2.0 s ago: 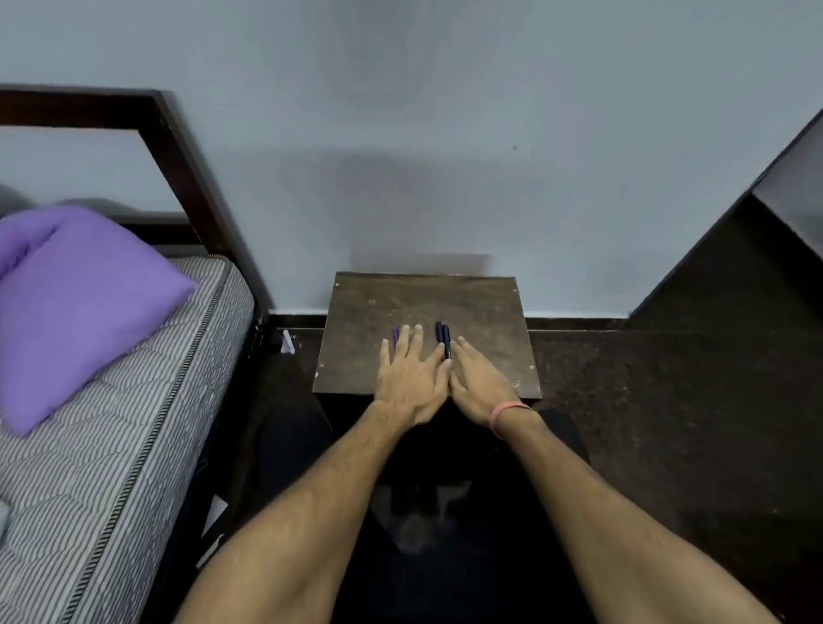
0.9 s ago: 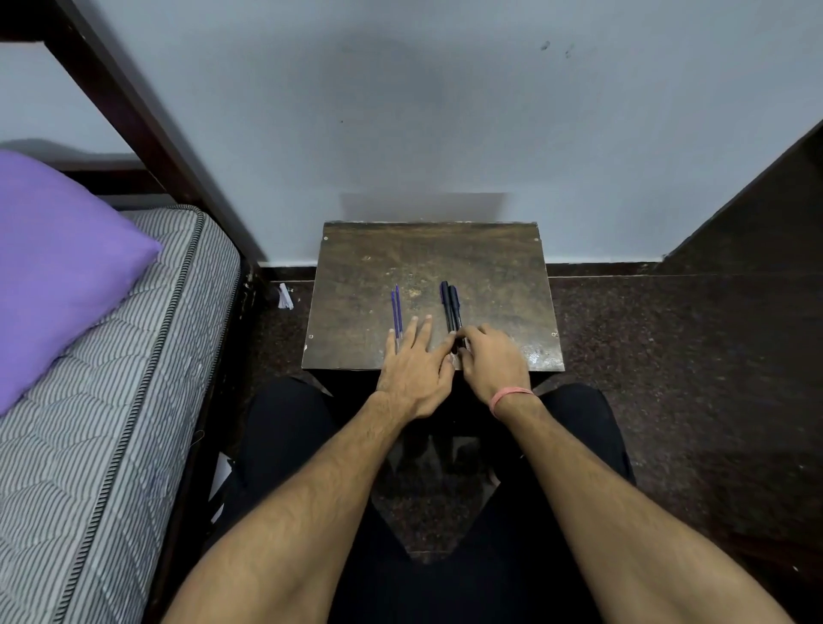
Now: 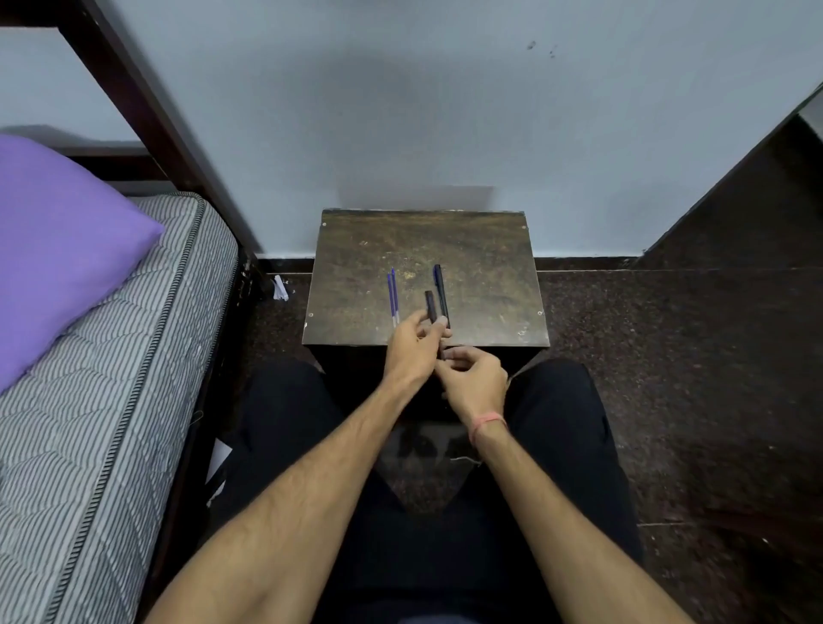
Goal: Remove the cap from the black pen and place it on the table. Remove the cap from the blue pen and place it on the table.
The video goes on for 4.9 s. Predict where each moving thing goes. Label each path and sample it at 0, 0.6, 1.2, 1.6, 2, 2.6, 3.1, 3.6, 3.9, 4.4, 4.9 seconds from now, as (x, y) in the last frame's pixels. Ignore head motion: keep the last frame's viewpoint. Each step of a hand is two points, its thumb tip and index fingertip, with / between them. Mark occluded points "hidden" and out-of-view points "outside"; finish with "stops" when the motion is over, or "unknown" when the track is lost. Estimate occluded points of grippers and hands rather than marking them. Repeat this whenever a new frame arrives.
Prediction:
dark pen barrel: (437, 335) (420, 370) (426, 352) (421, 320) (426, 317) (436, 359) (436, 373) (428, 382) (432, 381) (432, 388) (430, 378)
dark pen cap: (430, 304) (433, 339) (482, 294) (472, 285) stops
blue-tipped pen grip section: hidden hidden (433, 340) (429, 313) (432, 310) (443, 332) (444, 342) (436, 342) (440, 340) (441, 337) (442, 331)
left hand: (441, 319)/(441, 320) (429, 342)/(442, 375) (425, 355)/(445, 376) (421, 330)/(445, 340) (425, 330)/(449, 331) (441, 360)/(454, 368) (438, 369)/(450, 369) (431, 370)/(445, 370) (438, 370)/(448, 369) (437, 365)/(452, 366) (435, 359)/(451, 361)
right hand: (432, 361)/(439, 360) (432, 330)/(422, 340) (475, 301)/(480, 298) (465, 288)/(473, 284) (486, 273)/(489, 280) (434, 331)/(430, 343) (436, 343)/(441, 338) (441, 343)/(432, 330) (444, 336)/(442, 322) (442, 335)/(443, 308) (446, 330)/(442, 314)

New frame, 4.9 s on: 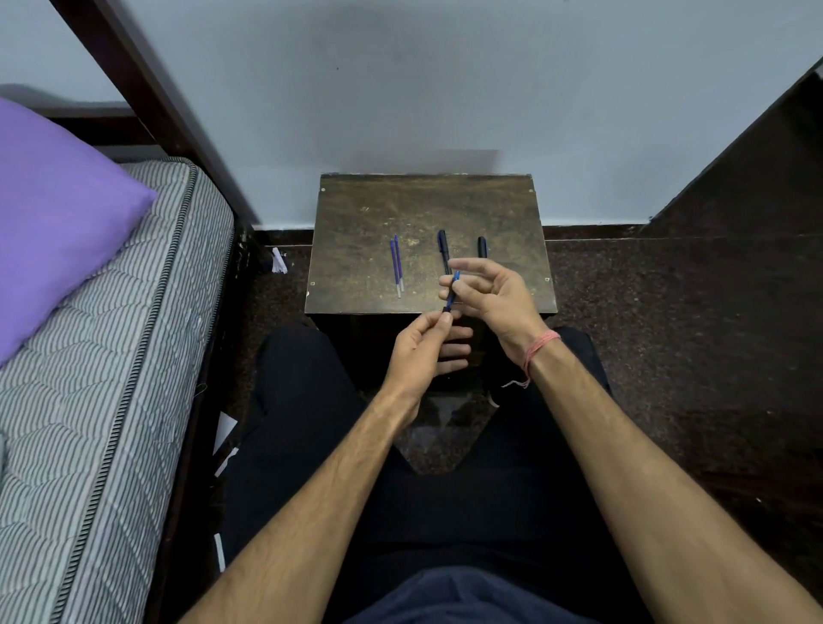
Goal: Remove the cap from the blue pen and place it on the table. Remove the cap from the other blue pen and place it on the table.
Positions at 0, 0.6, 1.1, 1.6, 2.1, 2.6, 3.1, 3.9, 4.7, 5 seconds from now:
dark pen barrel: (444, 332) (436, 329) (437, 320) (438, 317) (449, 325) (443, 330) (444, 329) (445, 315) (413, 325) (410, 317)
blue-tipped pen grip section: (454, 287) (484, 267) stops
blue ink refill: hidden (450, 300) (450, 282) (448, 279) (465, 285) (456, 269) (512, 248) (507, 261) (494, 249) (494, 249)
left hand: (446, 317)/(462, 319) (439, 320)/(455, 326) (440, 311)/(456, 313) (440, 306)/(454, 308) (450, 312)/(467, 318) (440, 314)/(461, 320) (447, 313)/(464, 315) (452, 301)/(467, 303) (403, 313)/(434, 304) (416, 307)/(421, 292)
right hand: (457, 287)/(452, 271) (481, 269)/(490, 262) (477, 274)/(488, 272) (480, 264)/(496, 269) (462, 290)/(461, 285) (445, 302)/(443, 292) (504, 275)/(513, 272) (502, 281)/(509, 276) (438, 295)/(435, 293) (434, 284)/(426, 279)

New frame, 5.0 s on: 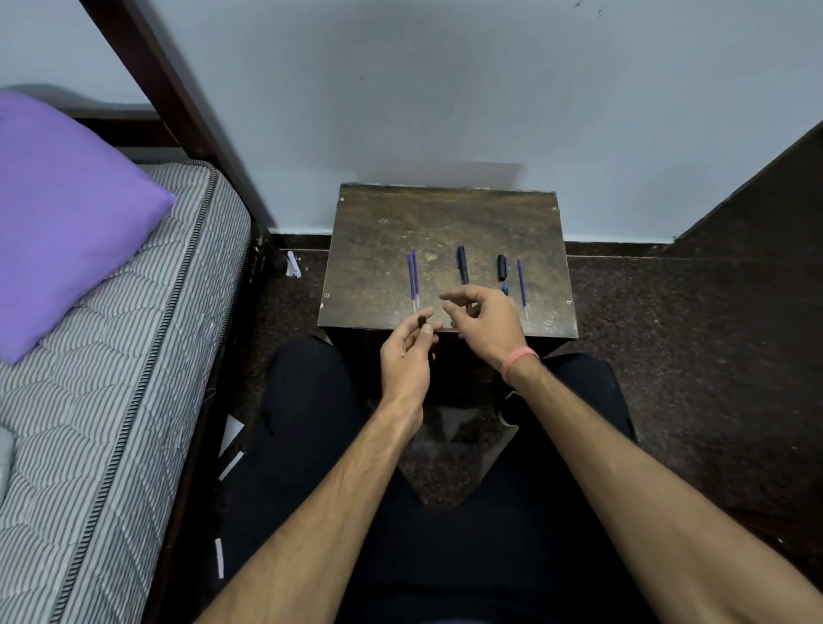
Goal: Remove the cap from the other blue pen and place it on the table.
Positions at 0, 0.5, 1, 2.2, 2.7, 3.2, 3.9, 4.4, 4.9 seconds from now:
dark pen barrel: (422, 337) (419, 335) (415, 334) (408, 332) (431, 332) (438, 334) (442, 341) (448, 343) (441, 341)
blue ink refill: (415, 279) (415, 279) (413, 274) (429, 263) (461, 269) (455, 284) (449, 309) stops
left hand: (428, 327)/(434, 312) (428, 318)/(415, 312) (424, 318)/(411, 314) (416, 320)/(406, 315) (440, 325)/(434, 314) (448, 327)/(439, 317) (450, 335)/(442, 327) (453, 338)/(447, 330) (449, 333)/(442, 325)
right hand: (448, 304)/(440, 298) (424, 296)/(417, 296) (416, 298)/(416, 290) (424, 291)/(427, 295) (445, 295)/(442, 296) (443, 293)/(444, 297) (467, 282)/(467, 279) (509, 301)/(509, 298) (494, 299)/(496, 293)

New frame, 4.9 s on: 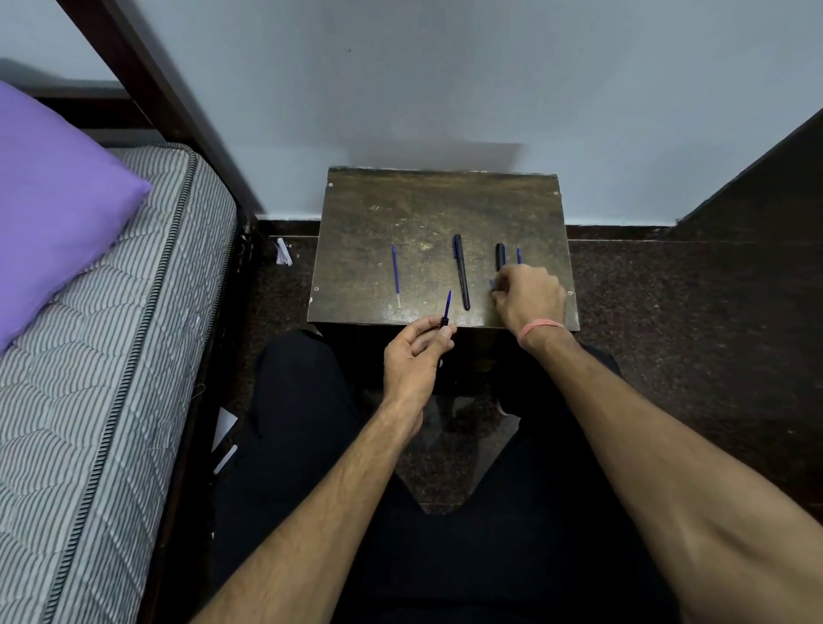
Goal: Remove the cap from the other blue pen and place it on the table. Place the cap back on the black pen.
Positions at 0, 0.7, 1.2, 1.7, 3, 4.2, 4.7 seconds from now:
dark pen barrel: (441, 338) (455, 341) (456, 344) (457, 342) (462, 342) (471, 344) (464, 330)
blue-tipped pen grip section: (499, 284) (486, 282) (489, 282) (478, 294) (471, 297) (473, 307) (469, 295)
blue ink refill: (447, 305) (468, 311) (471, 314) (469, 313) hidden hidden hidden
left hand: (449, 330)/(442, 320) (467, 337)/(460, 326) (466, 340)/(460, 329) (465, 335)/(459, 324) (466, 325)/(465, 310) (473, 335)/(472, 324) (470, 323)/(466, 314)
right hand: (497, 292)/(499, 285) (487, 284)/(479, 276) (489, 281)/(481, 276) (475, 303)/(470, 294) (468, 308)/(469, 298) (471, 302)/(464, 302) (482, 273)/(468, 286)

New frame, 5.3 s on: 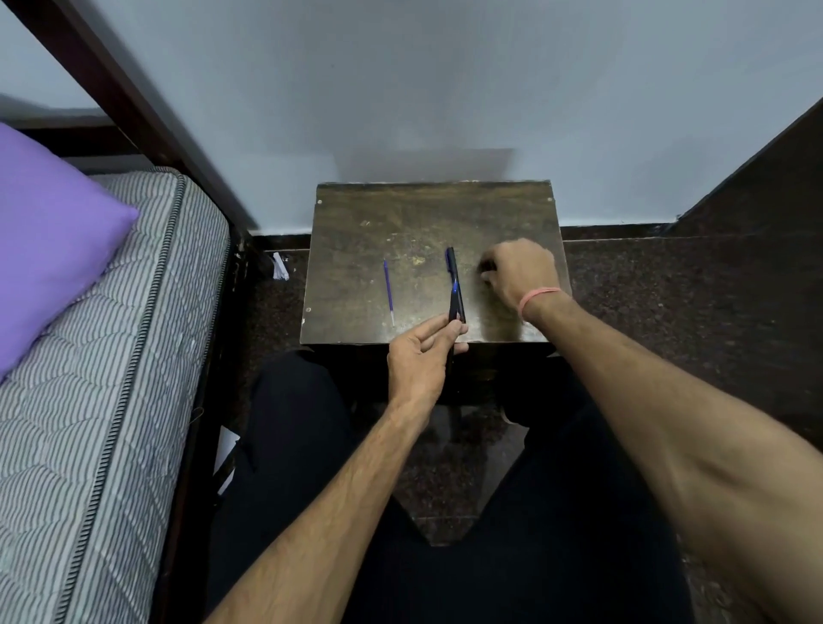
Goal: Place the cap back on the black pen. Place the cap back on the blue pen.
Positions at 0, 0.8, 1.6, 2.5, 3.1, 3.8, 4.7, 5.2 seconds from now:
dark pen barrel: (451, 332) (457, 350) (458, 357) (461, 329) (479, 301) (469, 306) (466, 300) (466, 300)
dark pen cap: (487, 266) (477, 291) (468, 326) (474, 295) (477, 262) (461, 276) stops
blue-tipped pen grip section: (454, 296) (464, 320) hidden hidden hidden hidden hidden hidden
dark pen barrel: (459, 293) (459, 293) (459, 293) (459, 293) (452, 299) (441, 300) (452, 348) (442, 359)
dark blue pen cap: (451, 260) (451, 260) (451, 260) (451, 260) (444, 269) (439, 277) (459, 309) (449, 324)
left hand: (454, 326)/(452, 320) (464, 348)/(456, 335) (462, 350)/(462, 341) (459, 351)/(466, 366) (456, 312)/(452, 311) (443, 314)/(437, 314) (458, 366)/(443, 363) (437, 346)/(457, 368)
right hand: (487, 271)/(487, 265) (485, 287)/(476, 276) (472, 310)/(466, 303) (469, 313)/(468, 301) (474, 294)/(481, 282) (457, 307)/(469, 297) (453, 319)/(458, 319) (442, 337)/(440, 337)

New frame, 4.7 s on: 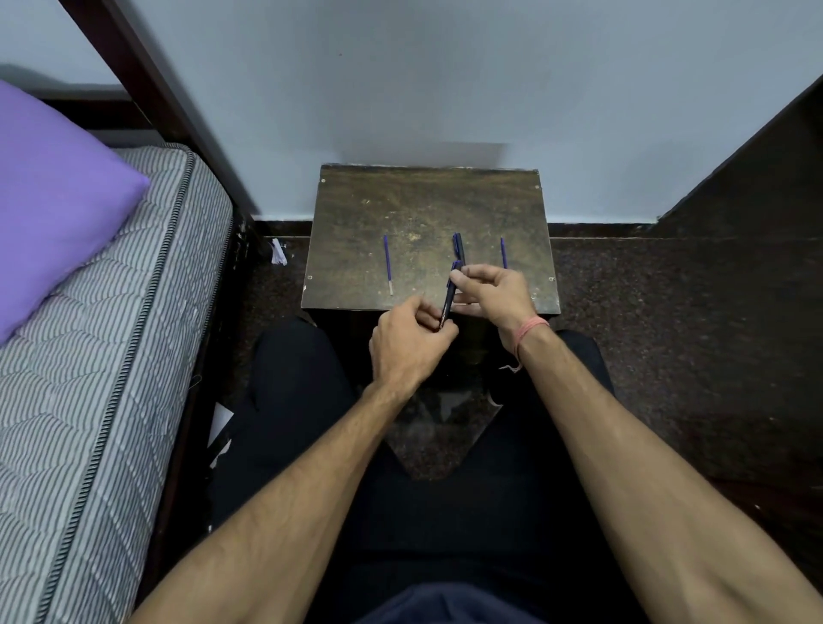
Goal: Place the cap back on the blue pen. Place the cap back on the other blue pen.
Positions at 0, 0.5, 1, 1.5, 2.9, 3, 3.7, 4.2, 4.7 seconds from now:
dark pen barrel: (447, 304) (439, 310) (433, 322) (433, 318) (419, 294) (426, 302) (445, 331) (454, 351) (458, 344)
dark blue pen cap: (455, 273) (446, 287) (447, 290) (458, 275) (438, 250) stops
left hand: (453, 322)/(439, 319) (434, 300)/(451, 323) (443, 306)/(424, 363) (429, 321)/(430, 352) (420, 299)/(438, 303) (431, 308)/(444, 303) (450, 330)/(459, 330) (458, 329)/(471, 334) (466, 327)/(478, 337)
right hand: (450, 280)/(454, 280) (439, 292)/(437, 294) (455, 281)/(444, 286) (455, 272)/(460, 263) (421, 267)/(420, 275) (425, 282)/(428, 280) (448, 294)/(434, 303) (453, 292)/(445, 305) (467, 285)/(458, 300)

